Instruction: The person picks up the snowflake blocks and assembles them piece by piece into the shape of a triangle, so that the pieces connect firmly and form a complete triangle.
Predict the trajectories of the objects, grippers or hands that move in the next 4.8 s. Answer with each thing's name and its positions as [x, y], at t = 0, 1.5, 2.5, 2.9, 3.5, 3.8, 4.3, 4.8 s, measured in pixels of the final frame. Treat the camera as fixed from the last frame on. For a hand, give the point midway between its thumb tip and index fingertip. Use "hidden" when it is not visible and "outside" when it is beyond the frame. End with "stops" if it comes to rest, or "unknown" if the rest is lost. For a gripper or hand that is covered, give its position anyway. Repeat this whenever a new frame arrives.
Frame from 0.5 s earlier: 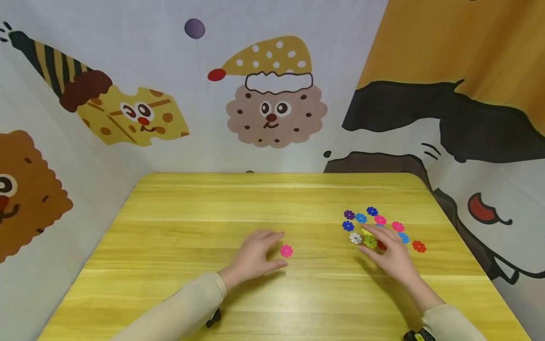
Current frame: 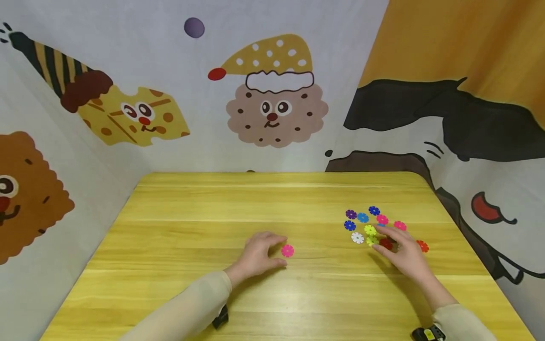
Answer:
pink snowflake block: [288, 251] [286, 254] [283, 249] [287, 233] [295, 235] [295, 236] [294, 229] [288, 231]
white snowflake block: [405, 250] [405, 250] [403, 250] [346, 239] [307, 234] [305, 235] [304, 230] [300, 232]
left hand: [288, 252] [290, 258] [287, 250] [291, 235] [298, 237] stops
right hand: [377, 238] [410, 252] [408, 251] [351, 238] [311, 235] [310, 237] [310, 233] [316, 233]

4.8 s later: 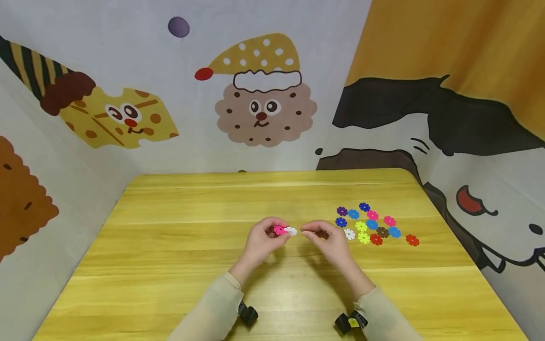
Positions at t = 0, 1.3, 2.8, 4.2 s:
orange-red snowflake block: [412, 240] [412, 240] [409, 238] [300, 229]
right hand: [307, 231] [420, 240] [417, 240] [306, 232]

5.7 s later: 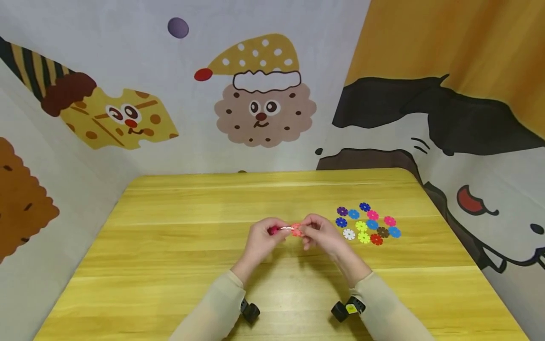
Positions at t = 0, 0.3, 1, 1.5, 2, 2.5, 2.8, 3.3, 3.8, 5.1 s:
light blue snowflake block: [394, 232] [394, 232] [394, 232] [394, 232] [394, 232] [394, 232] [394, 231] [397, 232] [375, 228] [305, 232]
right hand: [300, 230] [299, 231] [307, 231] [352, 228] [399, 230] [404, 233] [400, 232] [401, 233] [381, 228] [307, 235]

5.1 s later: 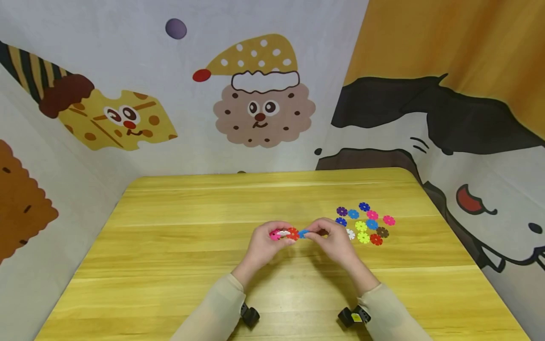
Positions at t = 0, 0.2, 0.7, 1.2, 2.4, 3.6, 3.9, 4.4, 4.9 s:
pink snowflake block: [275, 235] [276, 235] [273, 229] [268, 223] [260, 221] [261, 219] [255, 218] [248, 217] [247, 219]
white snowflake block: [284, 233] [283, 231] [283, 228] [278, 224] [270, 223] [271, 223] [265, 222] [257, 220] [257, 222]
orange-red snowflake block: [293, 234] [293, 232] [292, 229] [288, 226] [280, 225] [280, 228] [272, 227] [266, 225] [265, 227]
light blue snowflake block: [304, 233] [304, 232] [301, 229] [297, 227] [290, 226] [290, 232] [283, 232] [276, 230] [275, 231]
left hand: [295, 235] [296, 235] [293, 229] [291, 225] [284, 226] [284, 230] [278, 229] [271, 227] [271, 229]
right hand: [307, 235] [307, 234] [307, 230] [303, 228] [370, 226] [396, 220] stops

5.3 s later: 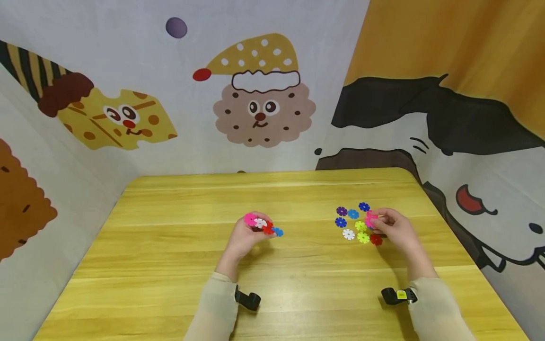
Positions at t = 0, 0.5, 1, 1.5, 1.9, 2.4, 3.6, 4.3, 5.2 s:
pink snowflake block: [250, 220] [257, 220] [258, 220] [259, 222] [262, 224] [261, 223] [278, 196] [286, 195] [276, 197]
white snowflake block: [260, 223] [267, 224] [268, 222] [270, 224] [272, 226] [271, 225] [282, 204] [287, 202] [276, 205]
orange-red snowflake block: [268, 227] [276, 228] [277, 226] [279, 227] [281, 230] [279, 229] [286, 212] [286, 212] [276, 214]
light blue snowflake block: [278, 232] [286, 232] [287, 229] [288, 230] [290, 232] [289, 232] [291, 219] [287, 220] [277, 222]
pink snowflake block: [371, 221] [320, 233] [299, 233] [297, 233] [299, 235] [298, 235] [296, 229] [287, 230] [276, 231]
left hand: [274, 230] [282, 231] [282, 228] [283, 228] [285, 230] [285, 230] [288, 227] [290, 232] [278, 234]
right hand: [374, 218] [324, 231] [301, 232] [299, 232] [301, 234] [299, 235] [302, 228] [295, 232] [336, 231]

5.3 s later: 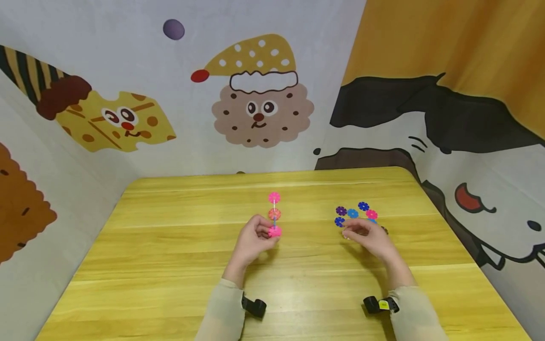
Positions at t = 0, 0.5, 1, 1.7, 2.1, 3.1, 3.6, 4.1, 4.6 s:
brown snowflake block: [385, 230] [385, 230] [383, 231] [388, 230] [368, 232] [294, 234] [291, 233] [288, 231] [285, 228]
right hand: [346, 229] [383, 230] [385, 231] [394, 231] [374, 231] [300, 235] [297, 235] [314, 233] [354, 233]

